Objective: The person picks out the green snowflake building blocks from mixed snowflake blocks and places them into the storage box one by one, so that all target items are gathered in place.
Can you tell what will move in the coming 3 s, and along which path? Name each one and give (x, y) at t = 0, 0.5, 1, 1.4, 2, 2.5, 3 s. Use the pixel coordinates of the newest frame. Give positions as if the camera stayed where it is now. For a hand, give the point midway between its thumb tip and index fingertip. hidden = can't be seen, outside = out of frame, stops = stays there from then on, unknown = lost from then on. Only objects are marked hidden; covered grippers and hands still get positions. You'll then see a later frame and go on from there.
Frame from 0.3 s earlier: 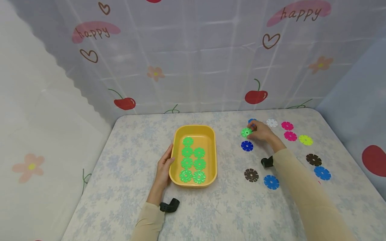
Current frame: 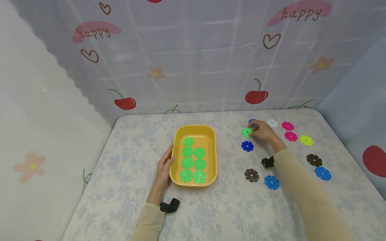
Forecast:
green snowflake block: (247, 133) (246, 132) (230, 126) (211, 126) (199, 136) (200, 140) (199, 142)
right hand: (250, 131) (251, 130) (234, 123) (215, 122) (202, 130) (201, 134) (200, 135)

